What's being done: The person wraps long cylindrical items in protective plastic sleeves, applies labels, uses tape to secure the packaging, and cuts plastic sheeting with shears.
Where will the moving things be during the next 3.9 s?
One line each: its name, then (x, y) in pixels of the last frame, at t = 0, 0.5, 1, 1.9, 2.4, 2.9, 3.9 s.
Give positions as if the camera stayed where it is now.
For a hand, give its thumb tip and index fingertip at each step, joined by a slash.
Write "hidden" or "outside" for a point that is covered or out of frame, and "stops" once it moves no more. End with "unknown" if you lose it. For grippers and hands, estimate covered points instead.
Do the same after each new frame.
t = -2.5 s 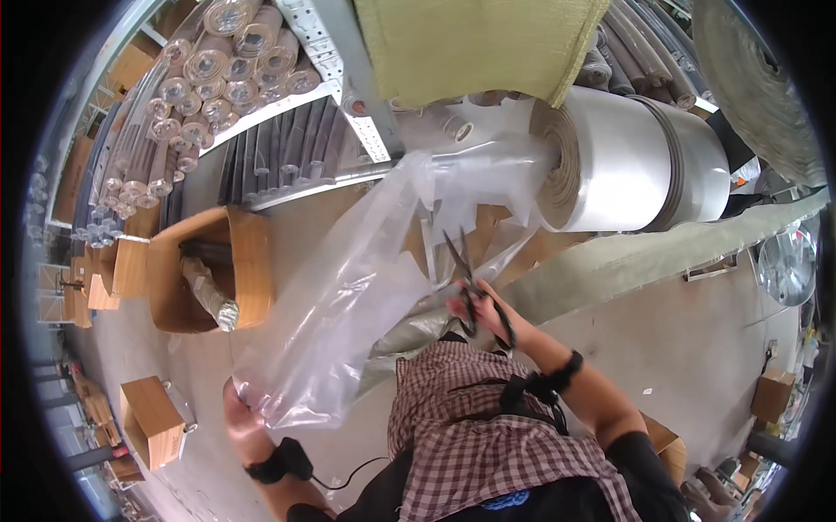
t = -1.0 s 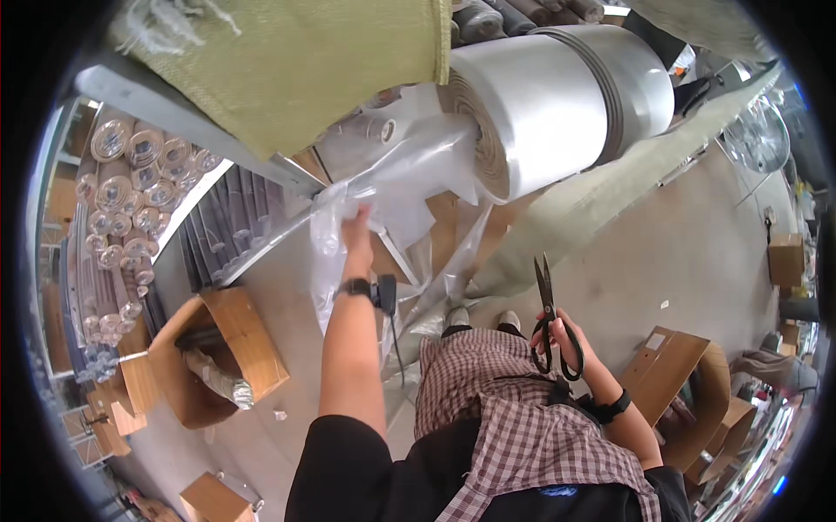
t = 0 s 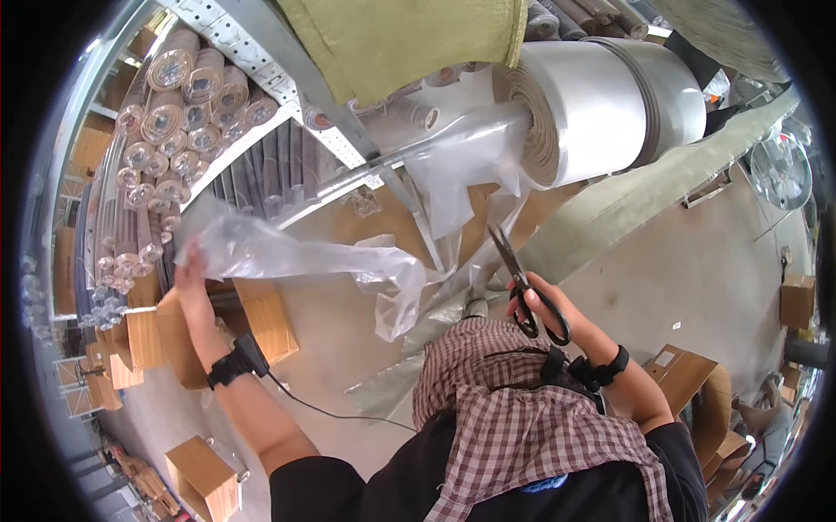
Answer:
black shears: (524, 287) (546, 294) (574, 313) (525, 262) (534, 216) (597, 174) (431, 450)
crumpled clear plastic scrap: (320, 258) (348, 273) (392, 271) stops
long clear plastic sleeve: (460, 163) (460, 163) (460, 163) (459, 226) (479, 220) (545, 226) (355, 377)
left hand: (185, 256)/(186, 244) (229, 277)/(231, 287) (392, 214)/(381, 202) (393, 159)/(435, 164) (400, 187)/(418, 197) (479, 308)/(484, 313) (318, 462)/(316, 460)
right hand: (527, 287)/(509, 286) (544, 292)/(531, 293) (579, 311)/(562, 309) (500, 300)/(523, 241) (508, 243)/(515, 208) (560, 192)/(565, 161) (438, 464)/(420, 451)

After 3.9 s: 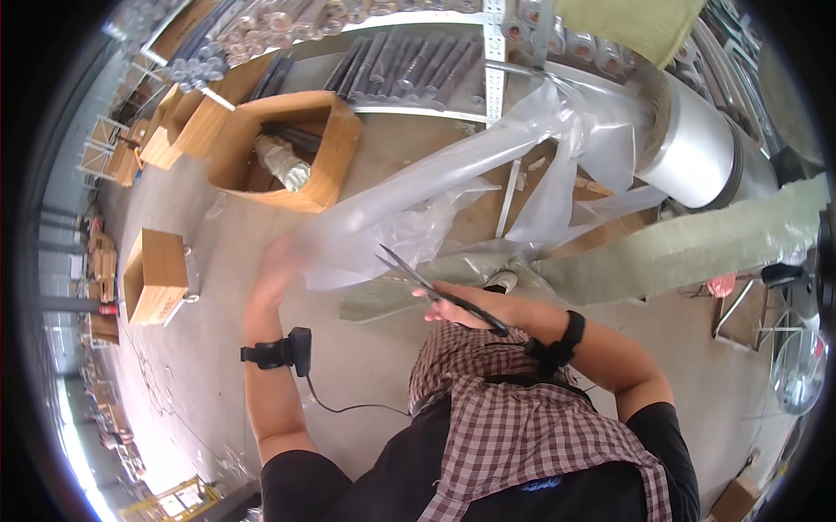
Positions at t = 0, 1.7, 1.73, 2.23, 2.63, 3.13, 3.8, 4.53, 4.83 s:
black shears: (438, 292) (623, 282) (612, 289) (559, 317) (603, 322) (595, 231) (608, 182) (576, 237) (559, 266)
long clear plastic sleeve: (418, 189) (592, 211) (584, 216) (567, 190) (570, 203) (559, 136) (579, 135) (561, 205) (570, 200)
left hand: (316, 242)/(313, 243) (427, 187)/(421, 173) (482, 180)/(470, 169) (551, 109)/(549, 84) (555, 81)/(551, 79) (568, 62)/(564, 60) (571, 174)/(591, 150) (551, 166)/(550, 172) (581, 136)/(582, 133)
right hand: (439, 303)/(420, 295) (587, 299)/(596, 274) (590, 309)/(598, 285) (553, 326)/(551, 305) (594, 316)/(603, 308) (592, 226)/(586, 228) (596, 176)/(598, 172) (567, 242)/(579, 226) (554, 277)/(559, 258)

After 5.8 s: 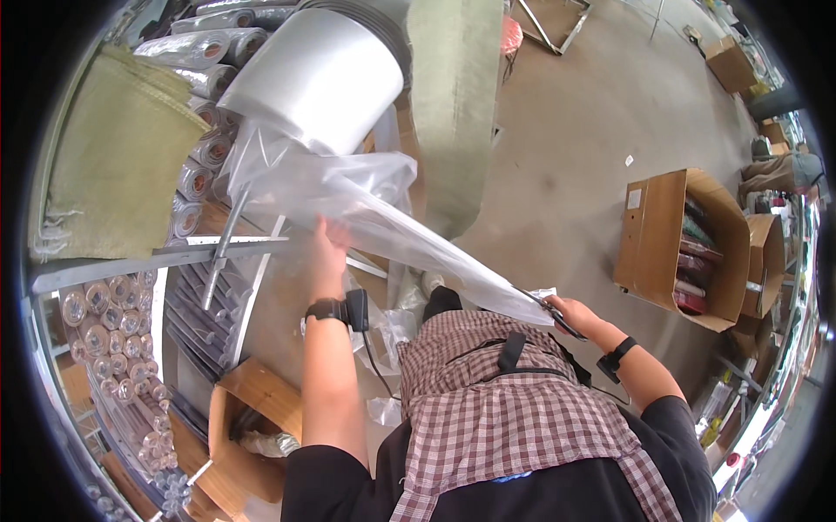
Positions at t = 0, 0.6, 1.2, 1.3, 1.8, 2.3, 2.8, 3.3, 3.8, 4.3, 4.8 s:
black shears: (551, 311) (627, 284) (568, 247) (517, 231) (341, 233) (472, 292) (621, 390) (648, 428) (631, 457) (695, 476) (689, 479)
long clear plastic sleeve: (431, 248) (499, 253) (445, 288) (431, 293) (393, 299) (439, 315) (684, 348) (731, 398) (740, 429) (756, 410) (758, 401)
left hand: (319, 213)/(326, 214) (289, 172)/(308, 191) (313, 226)/(322, 217) (308, 238)/(315, 232) (333, 253)/(347, 255) (438, 327)/(442, 319) (694, 319)/(700, 340) (734, 402)/(725, 407) (737, 438)/(729, 441) (771, 396)/(768, 396) (770, 388)/(764, 393)
right hand: (557, 318)/(545, 302) (622, 293)/(624, 279) (560, 245)/(559, 243) (510, 239)/(508, 228) (339, 247)/(364, 230) (468, 305)/(466, 288) (611, 385)/(615, 378) (646, 420)/(642, 419) (636, 451)/(629, 455) (693, 471)/(691, 474) (689, 476)/(686, 480)

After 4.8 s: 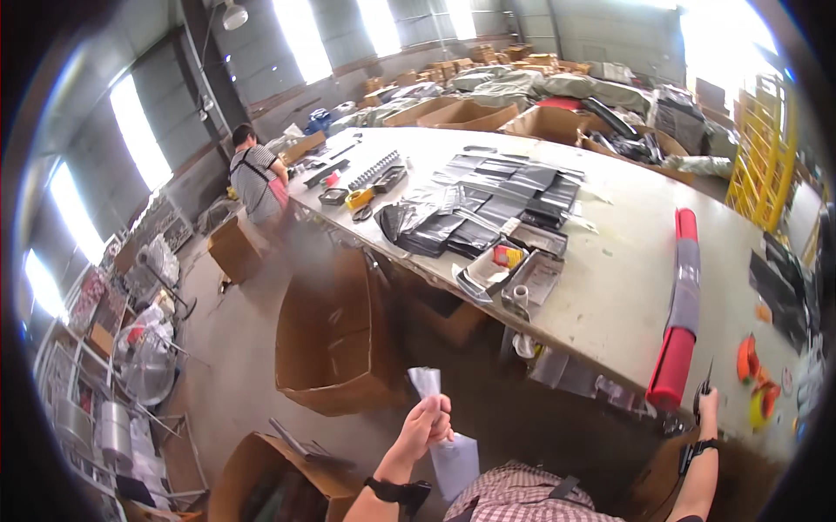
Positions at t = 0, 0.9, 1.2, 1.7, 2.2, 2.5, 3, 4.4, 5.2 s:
long clear plastic sleeve: (451, 450) (518, 429) (513, 441) (525, 455) (531, 437) (546, 413) (558, 421) (602, 315) (627, 234)
left hand: (428, 396)/(450, 406) (525, 387)/(514, 384) (503, 390)/(520, 390) (537, 442)/(537, 446) (513, 392)/(520, 388) (532, 376)/(542, 380) (531, 411)/(534, 410) (466, 197)/(474, 191) (641, 296)/(642, 300)
right hand: (701, 385)/(707, 384) (544, 401)/(557, 401) (529, 429)/(529, 424) (541, 457)/(539, 456) (534, 408)/(532, 403) (556, 367)/(552, 382) (569, 371)/(573, 371) (709, 434)/(706, 432) (637, 205)/(631, 215)

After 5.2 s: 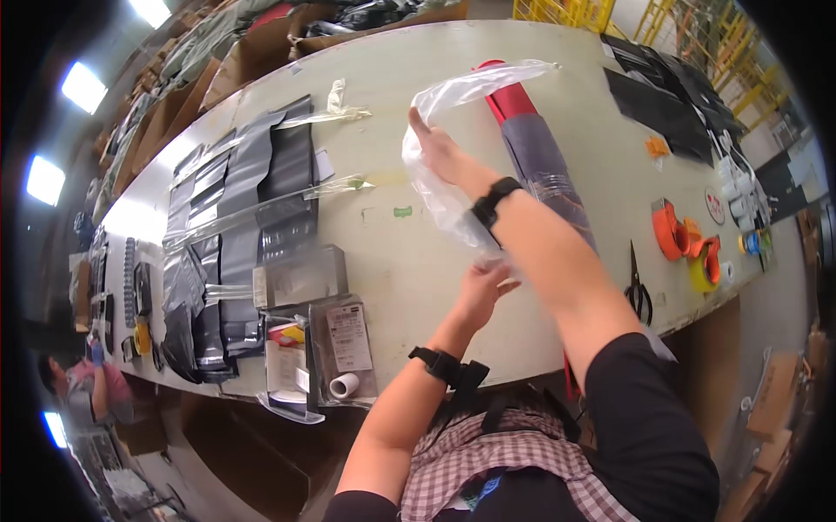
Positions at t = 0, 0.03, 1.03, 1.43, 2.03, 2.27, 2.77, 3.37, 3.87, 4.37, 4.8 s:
long clear plastic sleeve: (428, 170) (423, 175) (422, 173) (429, 184) (492, 193) (499, 193) (495, 199) (517, 198) (522, 199) (510, 157) (452, 91)
rolled red mat with grey wrap: (549, 183) (549, 183) (549, 183) (549, 183) (549, 183) (549, 183) (549, 183) (549, 183) (549, 183) (559, 218) (564, 307)
left hand: (501, 261)/(503, 252) (495, 257)/(498, 249) (450, 295)/(461, 297) (460, 311)/(457, 307) (461, 327)/(451, 291) (451, 311)/(451, 299) (457, 297)/(462, 297) (386, 264)/(398, 266) (409, 271)/(408, 269) (481, 287)/(499, 263) (377, 182)/(378, 183)
right hand: (421, 113)/(419, 126) (423, 123)/(427, 136) (468, 250)/(473, 244) (448, 303)/(448, 301) (499, 264)/(497, 263) (512, 251)/(508, 254) (460, 305)/(468, 292) (510, 271)/(511, 273) (481, 268)/(483, 269) (550, 246)/(586, 197) (582, 377)/(609, 311)

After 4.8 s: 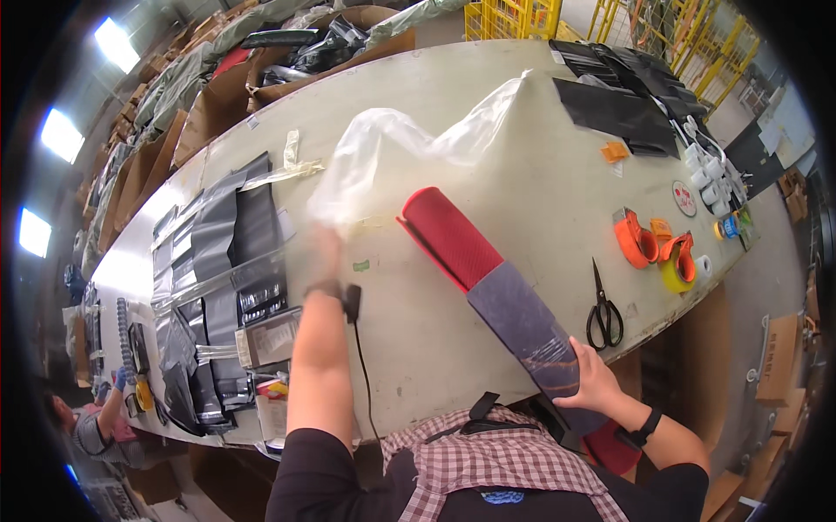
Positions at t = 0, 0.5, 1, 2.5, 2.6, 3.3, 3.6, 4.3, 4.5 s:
long clear plastic sleeve: (398, 130) (375, 105) (366, 112) (376, 113) (378, 114) (408, 137) (417, 141) (386, 95) (366, 97)
rolled red mat with grey wrap: (529, 333) (515, 326) (515, 326) (513, 321) (513, 320) (546, 356) (541, 357) (414, 294) (403, 305)
left hand: (338, 232)/(340, 232) (393, 201)/(380, 193) (402, 214)/(408, 200) (405, 216)/(401, 217) (404, 219)/(401, 220) (457, 285)/(461, 280) (439, 267)/(438, 268) (360, 189)/(353, 192) (339, 215)/(335, 211)
right hand: (556, 397)/(574, 330) (460, 245)/(458, 200) (425, 199)/(424, 188) (453, 185)/(462, 191) (457, 185)/(467, 192) (679, 356)/(678, 354) (631, 448)/(611, 458) (508, 456)/(513, 444) (556, 413)/(571, 397)

